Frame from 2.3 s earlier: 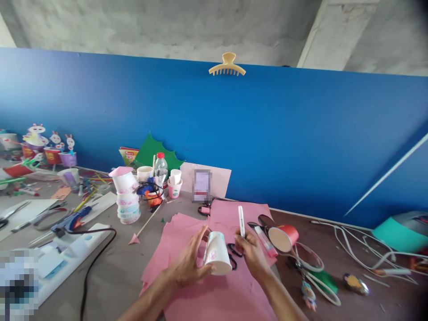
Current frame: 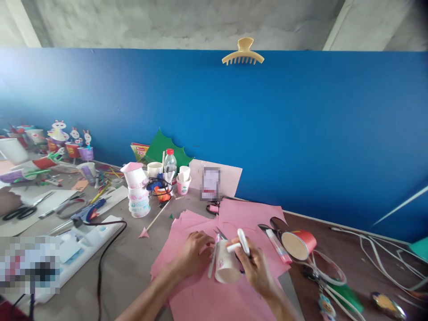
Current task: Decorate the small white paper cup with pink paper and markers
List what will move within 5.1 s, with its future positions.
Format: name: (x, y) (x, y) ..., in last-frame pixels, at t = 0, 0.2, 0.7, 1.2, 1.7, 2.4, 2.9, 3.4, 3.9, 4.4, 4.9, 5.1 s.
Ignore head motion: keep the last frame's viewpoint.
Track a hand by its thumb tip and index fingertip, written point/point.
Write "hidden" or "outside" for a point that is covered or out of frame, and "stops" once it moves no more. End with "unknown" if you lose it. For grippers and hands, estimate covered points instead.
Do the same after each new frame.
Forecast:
small white paper cup: (227, 263) (229, 262) (235, 259) (237, 259) (231, 261) stops
white marker with teal tip: (243, 243) (240, 249) (249, 242) (251, 241) (249, 230) (249, 227) (264, 224) (259, 225) (250, 227) (246, 227) (245, 226) (253, 225)
white marker with pink tip: (213, 259) (213, 261) (216, 249) (217, 227) (217, 224) (222, 226) (229, 238) (231, 238) (234, 239) (231, 239) (231, 237) (213, 221)
small pinkish-white marker cap: (233, 247) (230, 254) (239, 247) (238, 248) (236, 241) (236, 236) (246, 232) (244, 234) (239, 239) (234, 240) (234, 236) hidden
left hand: (209, 247)/(215, 245) (210, 258)/(219, 258) (202, 258)/(213, 239) (205, 238)/(207, 240) (212, 234)/(211, 237) (213, 237)/(213, 241) (214, 243)/(219, 246) (215, 243)/(219, 247) (215, 243)/(220, 247) (213, 242)/(217, 248) (211, 239)/(216, 244) (199, 228)/(203, 227)
right hand: (235, 244)/(228, 247) (233, 250)/(229, 257) (241, 243)/(239, 254) (243, 242)/(241, 254) (241, 236)/(234, 240) (238, 233)/(235, 238) (249, 230)/(246, 230) (246, 231)/(241, 233) (241, 234)/(236, 238) (239, 234)/(238, 243) (240, 231)/(237, 241) (244, 231)/(242, 232)

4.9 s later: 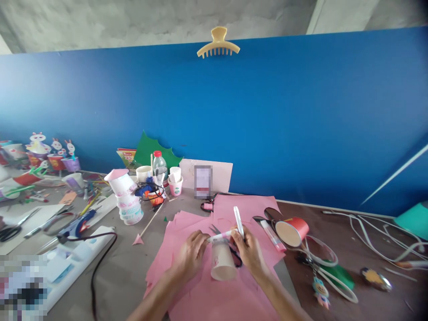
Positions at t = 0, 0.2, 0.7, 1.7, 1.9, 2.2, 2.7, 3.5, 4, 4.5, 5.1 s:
small white paper cup: (223, 261) (223, 261) (220, 267) (217, 246) (215, 246) (213, 242) (213, 242) (213, 242) (213, 242) (211, 244) (215, 239)
white marker with teal tip: (239, 222) (246, 220) (226, 234) (223, 224) (216, 232) (202, 243) (200, 240) (195, 236) (205, 248) (237, 252) (234, 249)
white marker with pink tip: (220, 236) (205, 220) (184, 217) stops
left hand: (206, 239)/(212, 243) (194, 228)/(198, 227) (217, 263)/(214, 232) (217, 265)/(215, 229) (207, 249)/(210, 225) (203, 241)/(208, 243) (196, 234)/(201, 239) (188, 227)/(191, 230) (203, 249)/(210, 245) (202, 234)/(201, 224) (199, 230)/(203, 226)
right hand: (233, 228)/(232, 237) (237, 227)/(236, 228) (226, 239)/(224, 242) (232, 236)/(224, 239) (224, 243)/(217, 238) (219, 253)/(214, 252) (218, 249)/(218, 268) (236, 239)/(227, 235) (214, 262)/(214, 267) (229, 237)/(227, 231) (220, 242)/(229, 228)

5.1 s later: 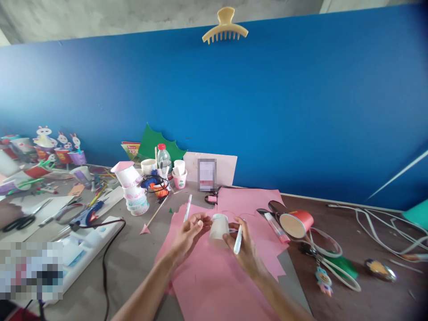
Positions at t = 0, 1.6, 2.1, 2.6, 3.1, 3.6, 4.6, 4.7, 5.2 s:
white marker with teal tip: (238, 239) (250, 238) (247, 247) (245, 249) (244, 249) (244, 249) (245, 247) stops
left hand: (203, 221)/(207, 217) (208, 221)/(216, 224) stops
right hand: (224, 232)/(232, 219) (252, 229)/(230, 225) (231, 234)/(229, 245) (227, 237)/(227, 246) (228, 238)/(227, 246) (229, 239)/(227, 247) (229, 237)/(229, 248) (231, 234)/(230, 245) (231, 233)/(229, 244)

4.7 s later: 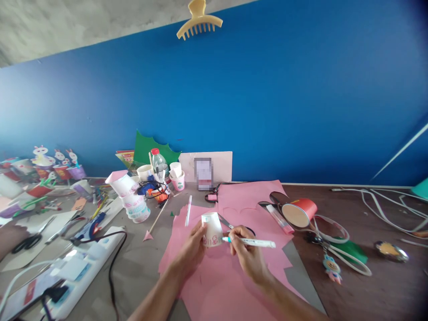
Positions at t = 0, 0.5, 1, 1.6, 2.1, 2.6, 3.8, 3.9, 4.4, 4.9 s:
white marker with teal tip: (249, 242) (249, 243) (247, 242) (249, 242) (248, 239) (250, 240) (244, 249) (245, 251) (244, 250) (244, 254)
right hand: (231, 233)/(232, 244) (231, 231)/(231, 242) (229, 234)/(230, 244) (230, 231)/(232, 242) (230, 231)/(233, 242) (233, 228)/(232, 240) (225, 242)/(223, 245) stops

